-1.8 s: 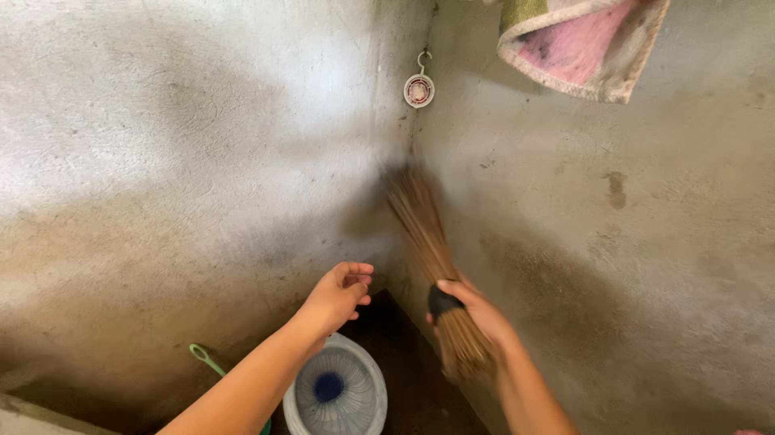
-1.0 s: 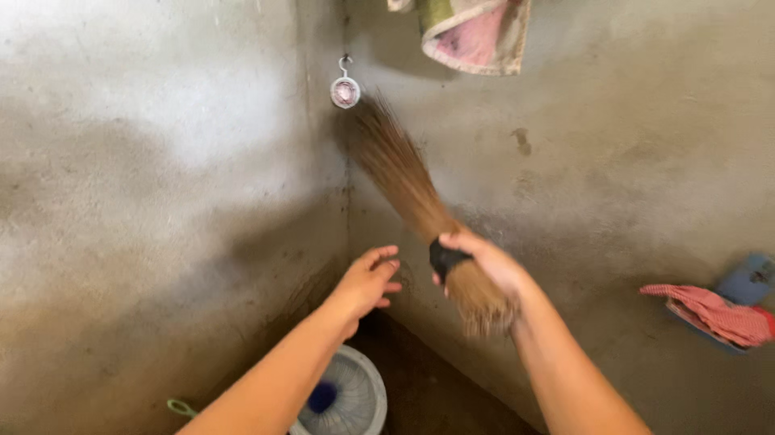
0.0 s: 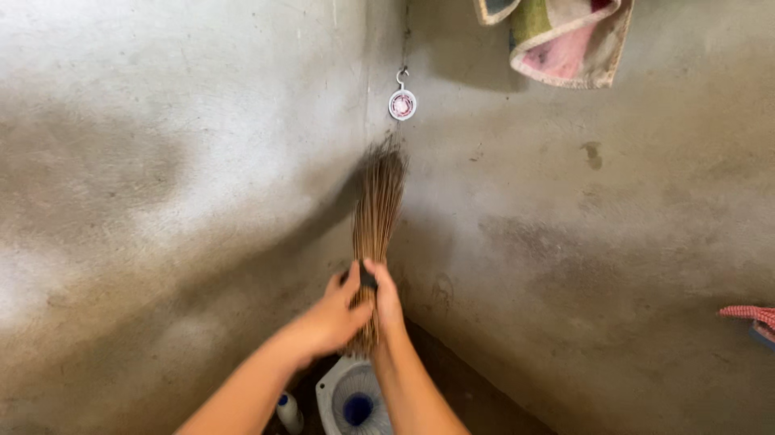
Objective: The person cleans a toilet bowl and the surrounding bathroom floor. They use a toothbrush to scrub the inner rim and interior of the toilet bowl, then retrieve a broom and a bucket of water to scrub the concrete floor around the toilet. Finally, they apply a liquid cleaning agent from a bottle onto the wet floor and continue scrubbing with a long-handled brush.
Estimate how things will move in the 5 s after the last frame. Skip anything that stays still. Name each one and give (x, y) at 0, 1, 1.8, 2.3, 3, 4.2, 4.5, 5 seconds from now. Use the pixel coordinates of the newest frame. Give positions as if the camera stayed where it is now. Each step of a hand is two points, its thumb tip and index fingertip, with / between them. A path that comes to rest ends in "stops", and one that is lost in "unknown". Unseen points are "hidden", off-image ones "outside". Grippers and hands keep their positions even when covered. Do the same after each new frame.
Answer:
brown stick broom with black band: (372, 248) (465, 317) (423, 327) (424, 299) (395, 332) (414, 312) (479, 383) (485, 389)
left hand: (373, 303)/(354, 260) (507, 386)/(462, 341) (426, 335)/(422, 333) (399, 281)/(400, 285) (356, 300)/(362, 297) (397, 303)/(404, 297) (403, 314)/(412, 308) (459, 335)/(471, 335)
right hand: (369, 258)/(358, 262) (480, 334)/(485, 319) (425, 321)/(415, 339) (433, 290)/(423, 300) (404, 322)/(393, 331) (409, 320)/(413, 311) (488, 388)/(477, 389) (498, 399)/(480, 398)

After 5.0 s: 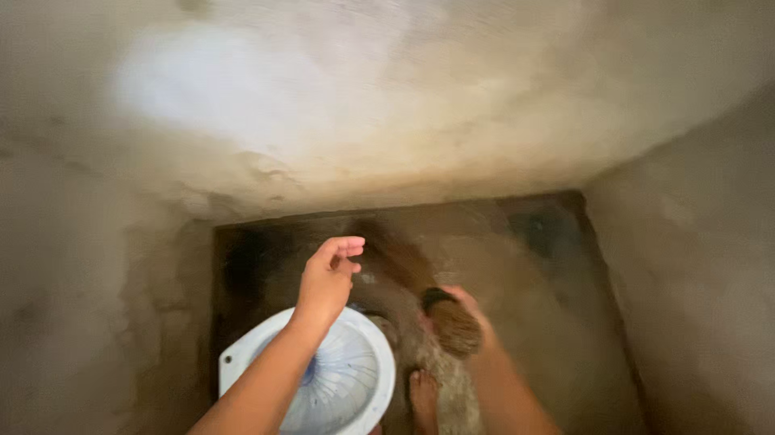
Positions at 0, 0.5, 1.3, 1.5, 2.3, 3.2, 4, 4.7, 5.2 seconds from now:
brown stick broom with black band: (424, 288) (472, 334) (479, 318) (553, 271) (686, 318) (592, 328) (493, 276) (611, 247) (610, 362)
left hand: (345, 262)/(359, 245) (436, 272)/(453, 258) (508, 281)/(522, 266) (516, 269)/(528, 256) (599, 260)/(612, 250) (606, 281)/(608, 266) (568, 238)/(582, 232) (595, 237)/(596, 234) (619, 330)/(602, 321)
right hand: (447, 288)/(427, 303) (485, 337)/(464, 345) (489, 298)/(473, 305) (579, 296)/(573, 291) (708, 330)/(683, 325) (614, 349)/(583, 344) (588, 310)/(561, 304) (619, 259)/(605, 253) (619, 371)/(585, 361)

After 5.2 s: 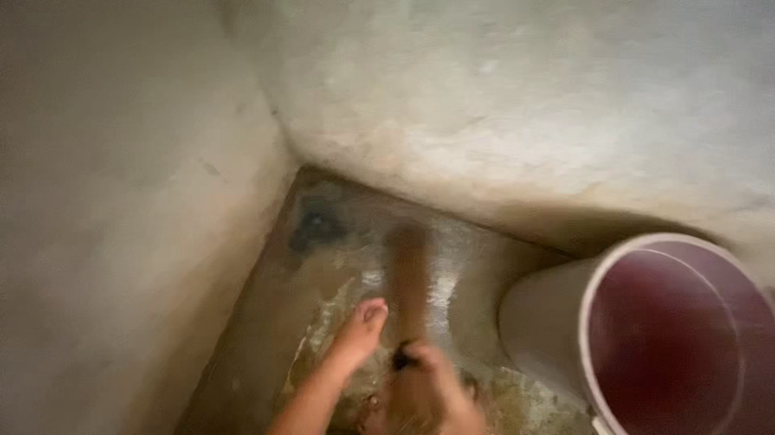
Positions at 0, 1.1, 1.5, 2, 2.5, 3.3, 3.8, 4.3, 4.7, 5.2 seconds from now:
brown stick broom with black band: (409, 329) (479, 318) (501, 345) (530, 371) (524, 373) (454, 355) (535, 359) outside (368, 299) (342, 297)
large pink plastic bucket: (648, 336) (674, 357) (670, 369) (688, 406) (717, 424) (704, 400) stops
left hand: (384, 311)/(378, 303) (501, 329)/(488, 335) (523, 349)/(510, 362) (552, 379)/(534, 386) (539, 384)/(531, 392) (441, 356)/(446, 363) (321, 339)/(324, 328) (301, 342)/(297, 325) (266, 359)/(271, 343) (285, 386)/(286, 360)
right hand: (416, 336)/(400, 345) (565, 401)/(576, 368) outside/(582, 419) outside outside (478, 406)/(456, 418) (570, 393)/(551, 395) (349, 385)/(344, 393) (379, 319)/(377, 326) (365, 280)/(353, 297)

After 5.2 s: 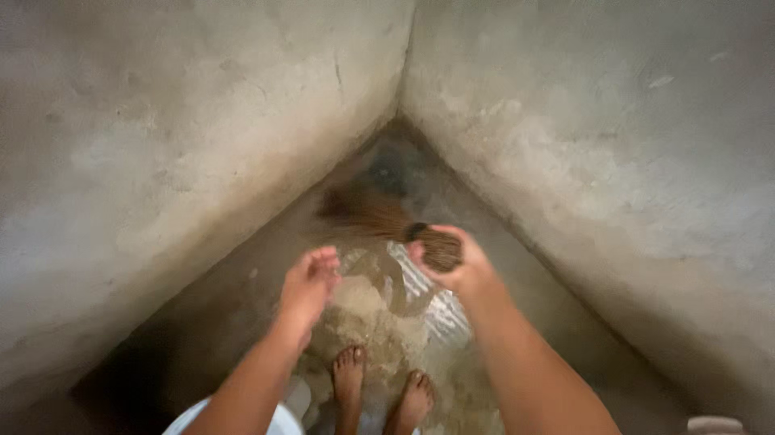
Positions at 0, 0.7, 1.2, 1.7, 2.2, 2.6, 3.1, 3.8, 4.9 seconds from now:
brown stick broom with black band: (403, 228) (379, 206) (360, 207) (380, 213) (443, 264) (400, 163) (485, 231) (576, 318) (392, 216)
left hand: (324, 274)/(332, 256) (336, 238)/(341, 223) (303, 217)/(306, 207) (269, 212)/(276, 206) (290, 239)/(303, 236) (327, 221)/(338, 212) (394, 191)/(400, 199) (418, 188)/(428, 187) (446, 192)/(456, 177)
right hand: (431, 223)/(412, 235) (388, 207)/(374, 214) (380, 216)/(365, 219) (384, 220)/(372, 224) (480, 293)/(469, 286) (423, 179)/(410, 188) (492, 249)/(474, 249) (561, 336)/(542, 331) (454, 252)/(440, 249)

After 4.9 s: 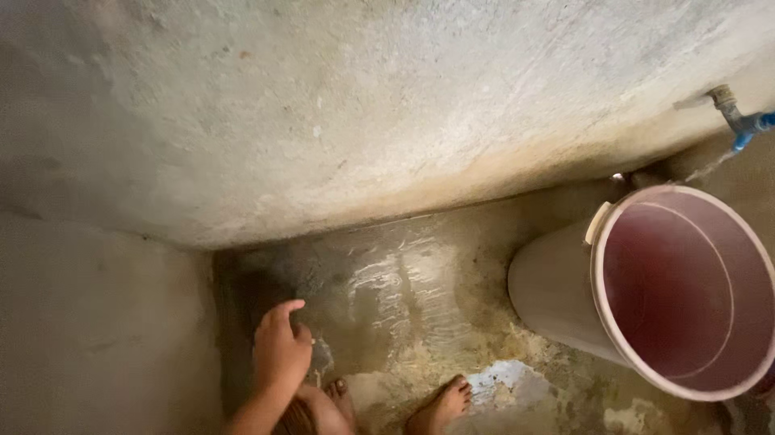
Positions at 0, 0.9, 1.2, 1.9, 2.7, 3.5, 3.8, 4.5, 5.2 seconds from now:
brown stick broom with black band: (288, 405) (284, 373) (423, 289) (467, 323) (470, 294) (381, 331) (528, 300) (358, 294) (401, 336)
left hand: (303, 325)/(297, 303) (312, 320)/(308, 297) (294, 324)/(294, 303) (315, 323)/(318, 304) (396, 315)/(395, 292) (352, 319)/(350, 298) (303, 339)/(301, 317) (262, 325)/(264, 306) (357, 300)/(362, 282)
right hand: (358, 361)/(349, 364) (342, 355)/(339, 359) (456, 311)/(452, 313) (498, 343)/(485, 348) (505, 316)/(493, 320) (425, 347)/(413, 355) (535, 317)/(524, 323) (388, 321)/(385, 310) (433, 411)/(434, 363)

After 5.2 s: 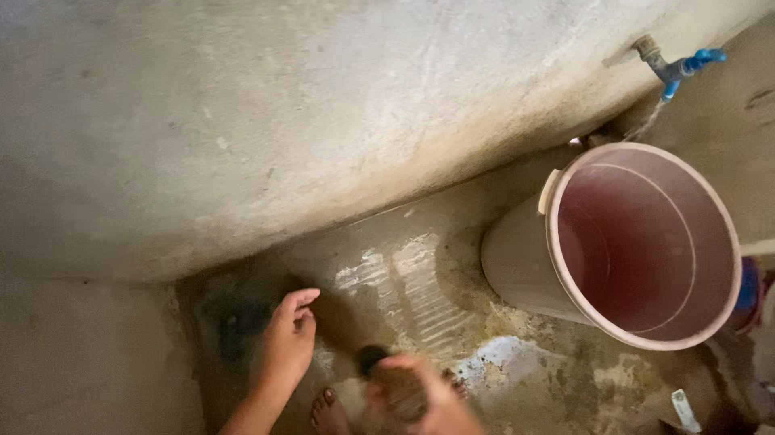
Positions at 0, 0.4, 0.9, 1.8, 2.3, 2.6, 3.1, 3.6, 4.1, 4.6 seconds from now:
brown stick broom with black band: (357, 346) (506, 283) (593, 371) outside outside outside outside outside outside outside
left hand: (309, 315)/(312, 296) (366, 326)/(371, 307) (469, 297)/(475, 281) (528, 371)/(543, 365) (611, 421)/(634, 408) outside outside outside outside outside
right hand: (397, 418)/(394, 367) (514, 314)/(504, 316) (560, 336)/(541, 338) outside outside outside outside outside outside outside/(757, 355)

